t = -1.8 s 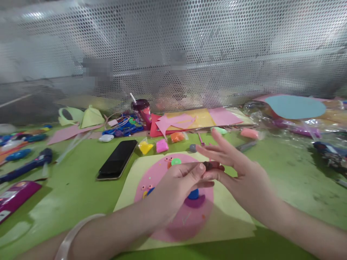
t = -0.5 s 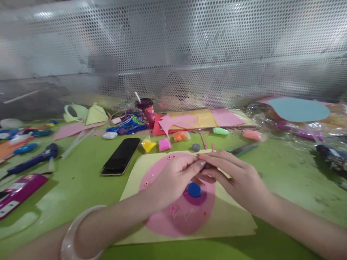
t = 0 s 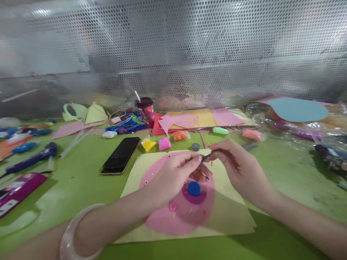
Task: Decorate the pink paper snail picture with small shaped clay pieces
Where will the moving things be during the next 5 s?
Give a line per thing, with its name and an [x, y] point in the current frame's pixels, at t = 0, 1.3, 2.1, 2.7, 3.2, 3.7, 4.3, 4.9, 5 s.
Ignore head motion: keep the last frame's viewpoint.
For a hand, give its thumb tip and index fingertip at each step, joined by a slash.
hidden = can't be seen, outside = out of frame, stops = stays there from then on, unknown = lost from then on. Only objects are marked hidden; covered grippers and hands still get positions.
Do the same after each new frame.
small dark clay piece: [213, 155] [208, 156] [205, 159] [206, 161] hidden hidden hidden hidden hidden
left hand: [204, 156]/[209, 164] [199, 155]/[200, 154] [197, 152]/[194, 154] [196, 148]/[192, 152] [228, 247]/[236, 244] [212, 224]/[215, 231] [208, 231]/[215, 231] [208, 233]/[215, 231] [209, 234]/[216, 232]
right hand: [219, 151]/[210, 150] [210, 156]/[208, 159] [213, 159]/[207, 161] [213, 159]/[207, 163] [210, 159]/[210, 165] [211, 152]/[213, 156] [214, 155]/[209, 163] [218, 159]/[202, 160] [215, 159]/[202, 162]

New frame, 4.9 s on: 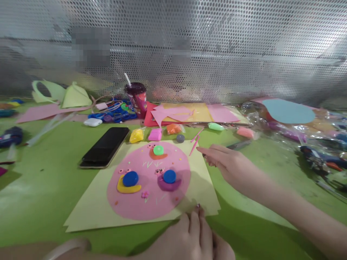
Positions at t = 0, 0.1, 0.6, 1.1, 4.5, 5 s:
right hand: [215, 157]/[198, 157] [212, 156]/[198, 158] [204, 157]/[201, 164] [207, 155]/[198, 160] [241, 182]/[216, 167] [219, 171]/[212, 168]

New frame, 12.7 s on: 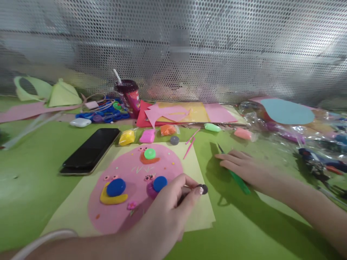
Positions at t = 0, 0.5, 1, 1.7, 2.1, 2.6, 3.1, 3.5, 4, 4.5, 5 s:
green utility knife: [234, 173] [222, 162] stops
small dark clay piece: [203, 189] [208, 196] [211, 200] [212, 200] [212, 199] [212, 199] [212, 202] [212, 203] [211, 200] [210, 201] [209, 198]
left hand: [199, 187]/[196, 196] [204, 193]/[200, 202] [206, 195]/[202, 205] [208, 197]/[201, 206] [207, 196]/[202, 205] [206, 194]/[202, 201] [209, 198]/[202, 208] [210, 198]/[203, 207] [208, 198]/[202, 207] stops
right hand: [243, 166]/[221, 166] [216, 207]/[209, 190] [215, 201]/[211, 196] [217, 203]/[213, 198] [217, 201]/[212, 196] [218, 200]/[214, 199] [217, 200]/[216, 204] [215, 201]/[215, 203] [217, 203]/[213, 200] [214, 202]/[207, 194] [216, 200]/[209, 192]

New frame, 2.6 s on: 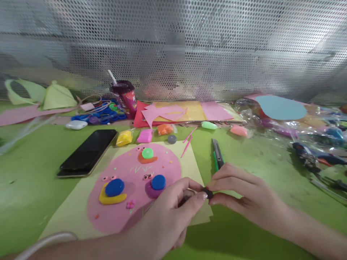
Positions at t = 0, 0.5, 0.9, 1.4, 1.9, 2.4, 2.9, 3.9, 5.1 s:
small dark clay piece: [208, 194] [208, 197] [208, 197] [207, 195] [207, 196] [206, 193] [206, 194] [218, 224] [210, 203]
dark clay lump: [184, 199] [185, 201] [185, 201] [183, 201] [183, 201] [182, 199] [183, 199] [190, 220] [184, 204]
left hand: [202, 190]/[200, 197] [206, 193]/[199, 203] [206, 193]/[201, 202] [204, 193]/[199, 202] [203, 191]/[200, 203] [203, 190]/[200, 201] [203, 192]/[200, 202] [224, 226]/[213, 228] [213, 203]/[205, 206]
right hand: [213, 194]/[210, 194] [213, 194]/[212, 198] [211, 195]/[211, 197] [212, 197]/[209, 195] [211, 196]/[204, 189] [212, 195]/[205, 187] [210, 200]/[202, 189] [219, 219]/[213, 221] [222, 209]/[200, 196]

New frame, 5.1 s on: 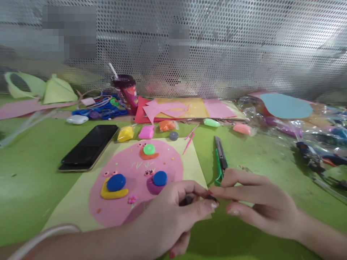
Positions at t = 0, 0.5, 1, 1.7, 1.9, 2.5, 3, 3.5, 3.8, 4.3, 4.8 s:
small dark clay piece: [213, 201] [212, 205] [212, 206] [209, 197] [212, 197] [156, 152] [160, 170] [159, 177] [159, 177] [157, 177] [164, 182]
left hand: [216, 201]/[207, 204] [216, 205]/[209, 211] [216, 205]/[208, 211] [209, 195]/[205, 200] [212, 195]/[207, 201] [158, 151]/[157, 155] [157, 169]/[161, 171] [159, 174]/[157, 181] [155, 170]/[151, 180] [158, 168]/[152, 181] [162, 177]/[155, 185]
right hand: [227, 207]/[204, 194] [236, 207]/[207, 207] [237, 214]/[206, 210] [233, 206]/[206, 192] [232, 202]/[211, 177] [166, 159]/[155, 146] [168, 172]/[155, 165] [161, 176]/[156, 174] [161, 174]/[158, 176] [156, 186]/[151, 168] [164, 186]/[153, 183]

